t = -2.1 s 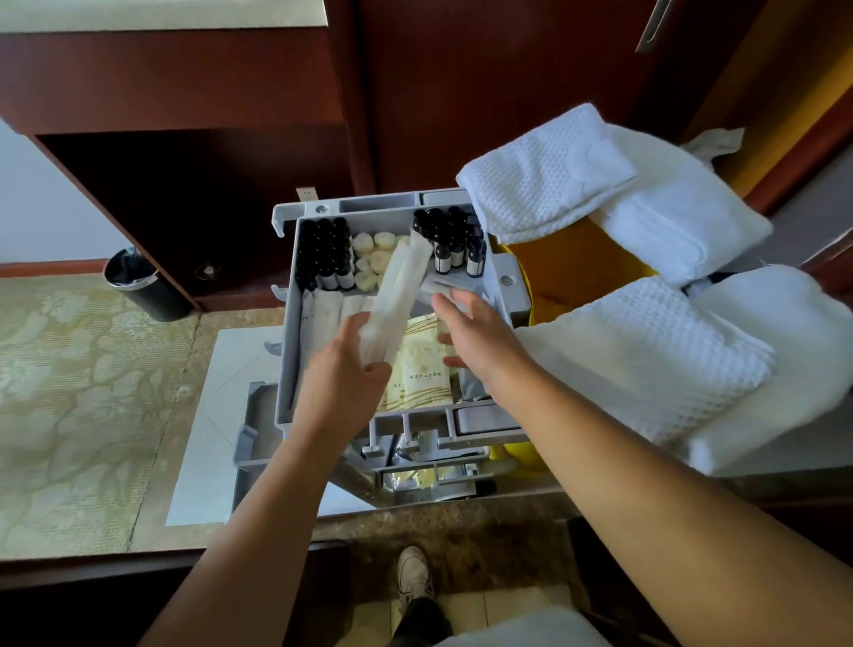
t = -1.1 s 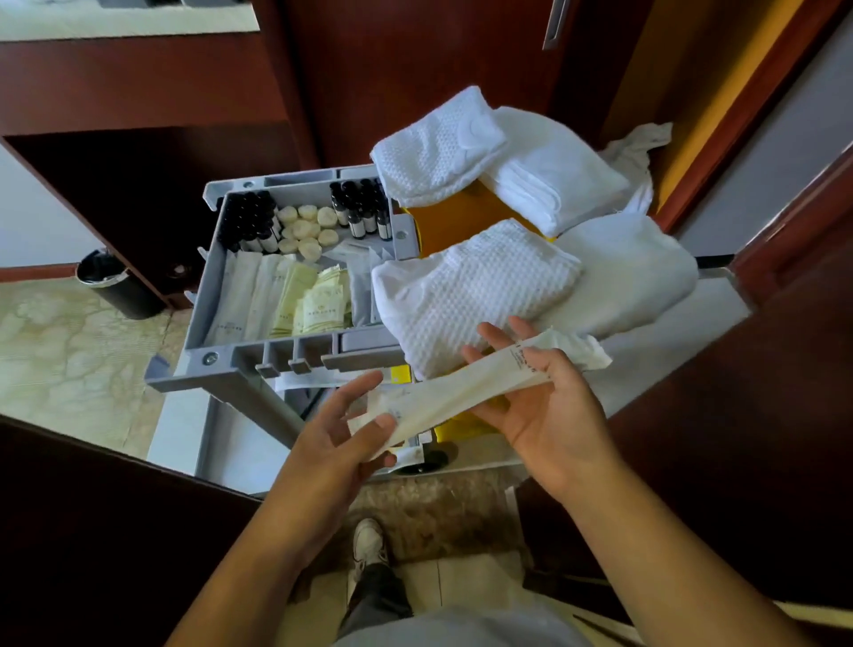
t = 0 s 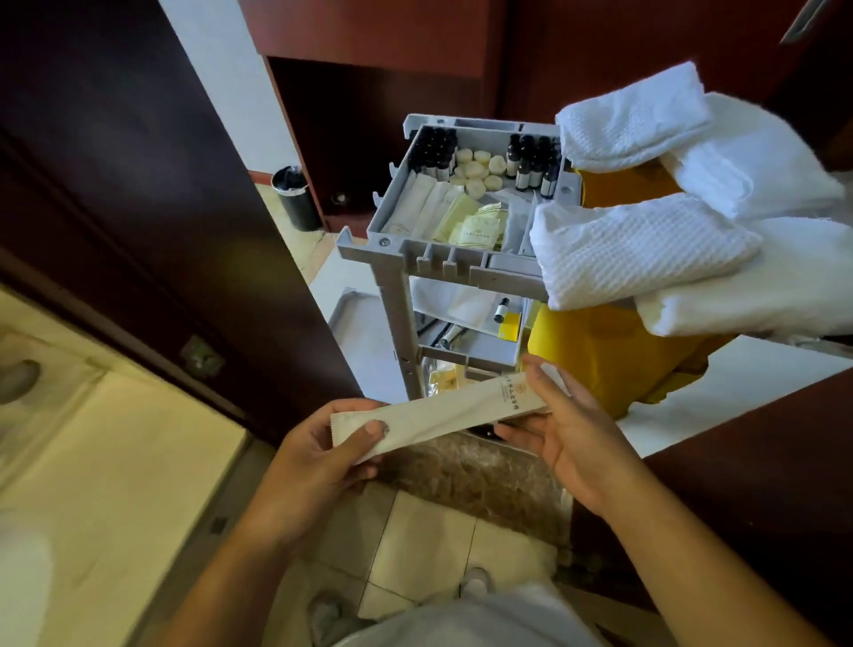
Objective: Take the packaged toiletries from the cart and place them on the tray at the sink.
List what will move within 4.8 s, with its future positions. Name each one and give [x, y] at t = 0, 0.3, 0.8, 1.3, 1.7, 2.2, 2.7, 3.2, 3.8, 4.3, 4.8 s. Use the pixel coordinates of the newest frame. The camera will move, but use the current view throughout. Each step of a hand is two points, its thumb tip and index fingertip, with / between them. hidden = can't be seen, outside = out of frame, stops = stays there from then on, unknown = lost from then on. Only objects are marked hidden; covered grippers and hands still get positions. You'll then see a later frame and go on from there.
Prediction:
long white toiletry packet: [446, 412] [312, 441] [39, 536] outside outside outside outside outside outside outside [10, 441]
clear acrylic tray drawer: hidden [5, 428] [5, 428] [5, 428] [5, 428] [5, 428] [0, 430] [56, 447] [68, 447] stops
left hand: [378, 426]/[386, 414] [244, 454]/[250, 431] outside outside outside outside outside outside outside outside outside
right hand: [525, 374]/[516, 358] [400, 395]/[403, 361] [157, 470]/[155, 452] outside outside [10, 452]/[33, 450] [13, 457]/[0, 468] [74, 466]/[76, 488] [79, 465]/[88, 487] [65, 414]/[73, 430] [59, 419]/[63, 430]

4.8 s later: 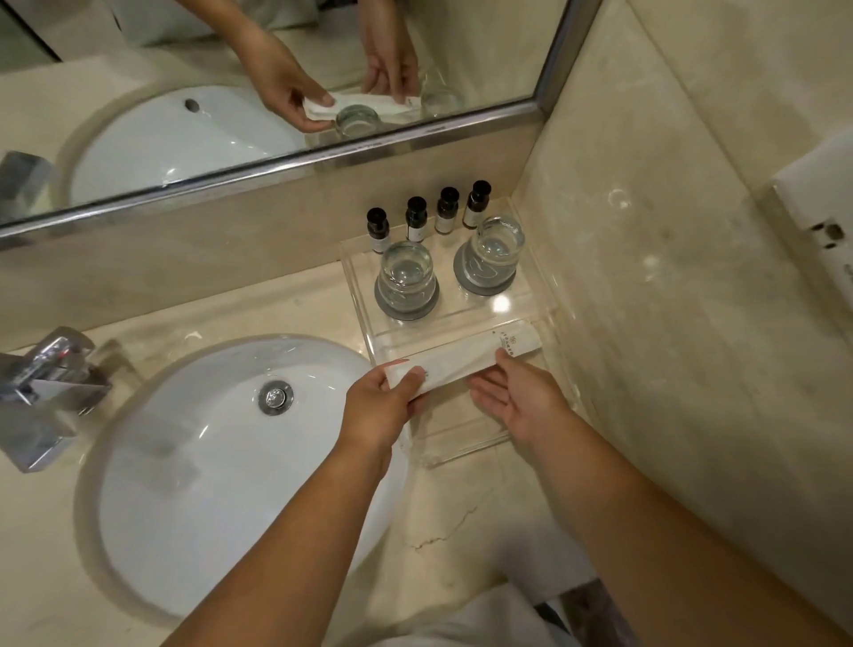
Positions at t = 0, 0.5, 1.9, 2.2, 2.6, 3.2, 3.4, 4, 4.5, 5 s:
long white toiletry packet: [461, 358] [462, 358] [461, 335] stops
left hand: [420, 370]/[417, 367] [394, 395]/[382, 376] [448, 386]/[434, 353] [444, 387]/[433, 355] [445, 386]/[433, 355] [420, 405]/[415, 374] [414, 445]/[409, 398] outside/[545, 585] outside outside
right hand: [493, 354]/[482, 360] [498, 347]/[490, 351] [488, 338]/[483, 342] [495, 332]/[493, 348] [497, 330]/[490, 348] [515, 377]/[511, 386] [499, 438]/[509, 406] outside/[637, 637] outside outside

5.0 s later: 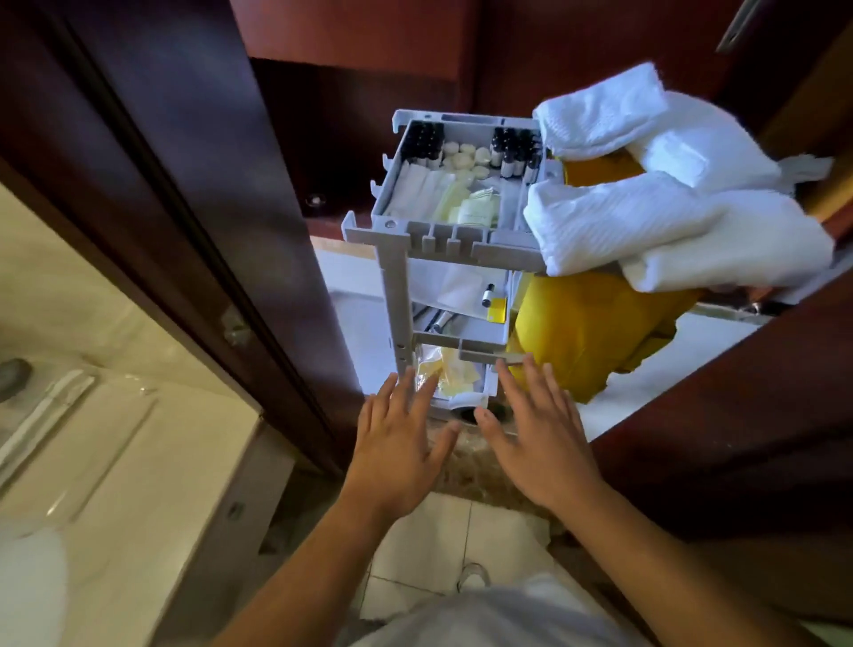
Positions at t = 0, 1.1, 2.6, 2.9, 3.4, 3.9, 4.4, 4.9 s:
long yellow toiletry packet: [452, 200] [452, 200] [452, 200] [461, 200] [451, 156] [522, 201] [601, 323] [584, 396]
left hand: [453, 422]/[433, 371] [459, 221]/[445, 208] [450, 219]/[443, 216] [453, 215]/[450, 214] [437, 162]/[433, 151] [498, 195]/[497, 168] [556, 324]/[558, 290] [541, 392]/[540, 356]
right hand: [479, 408]/[500, 354] [464, 224]/[480, 198] [458, 212]/[471, 215] [458, 217]/[473, 214] [464, 192]/[478, 169] [558, 163]/[584, 135] [643, 316]/[662, 278] [635, 389]/[645, 352]

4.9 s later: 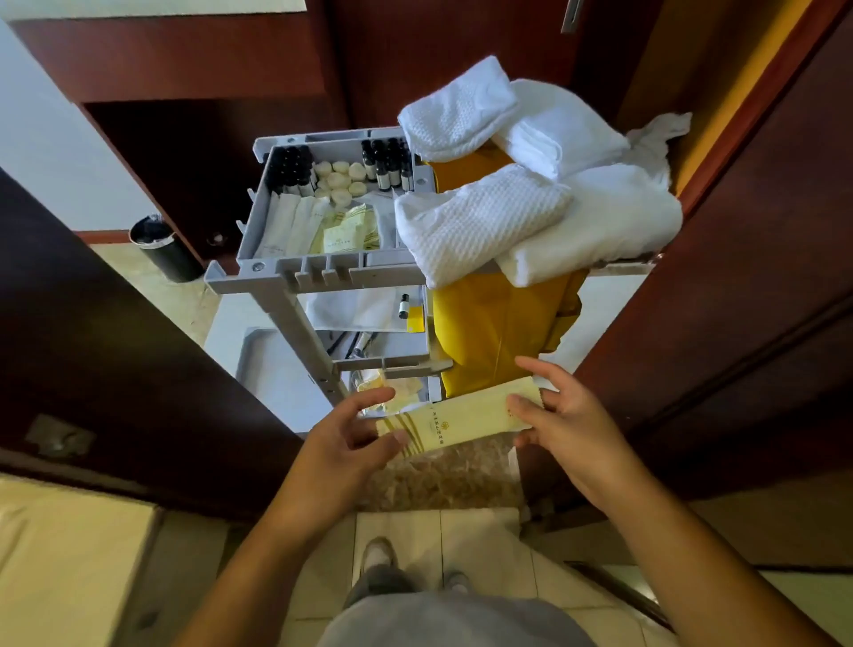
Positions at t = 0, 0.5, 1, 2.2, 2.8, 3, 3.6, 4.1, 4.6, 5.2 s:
long yellow toiletry packet: [461, 419] [342, 455] [92, 566] outside outside outside stops
left hand: [406, 432]/[402, 392] [267, 488]/[261, 447] outside outside outside outside outside outside outside outside
right hand: [508, 400]/[513, 357] [384, 427]/[377, 402] [133, 520]/[122, 507] outside outside outside outside outside outside outside

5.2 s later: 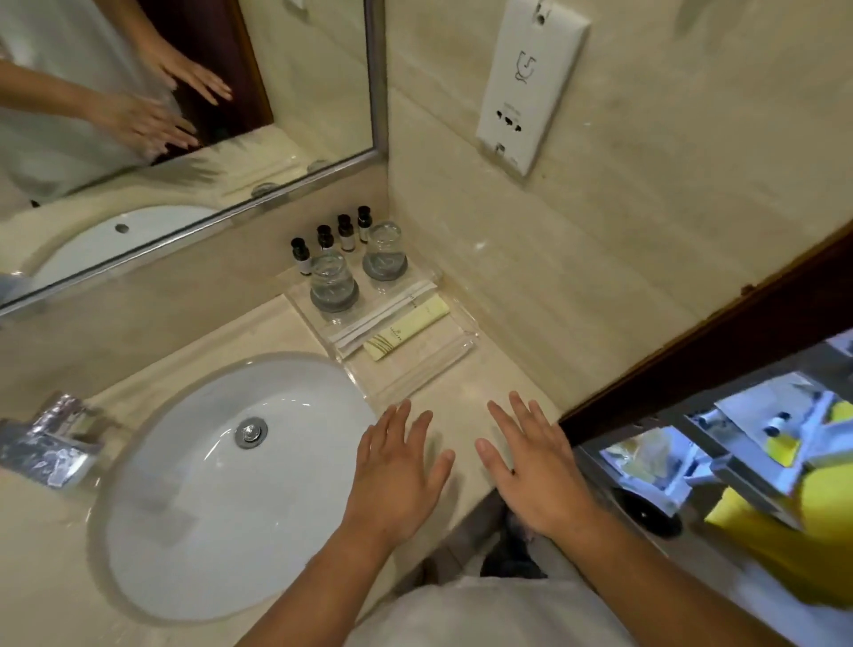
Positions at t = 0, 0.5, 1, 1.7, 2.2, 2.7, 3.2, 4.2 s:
left hand: [447, 446]/[428, 403] [562, 495]/[542, 441] [840, 627]/[772, 535] outside outside outside outside outside
right hand: [482, 440]/[492, 398] [597, 499]/[608, 454] outside outside outside outside outside outside

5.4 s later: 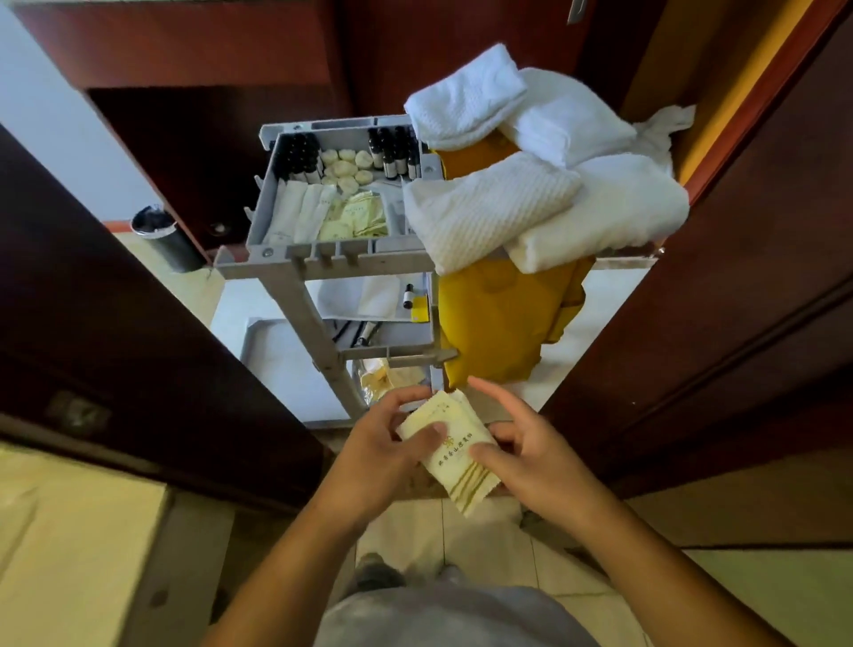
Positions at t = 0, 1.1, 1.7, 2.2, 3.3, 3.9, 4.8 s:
square pale yellow sachet: [453, 448] outside outside outside outside outside outside
left hand: [441, 423]/[435, 392] outside outside outside outside outside outside
right hand: [466, 444]/[467, 373] outside outside outside outside outside outside

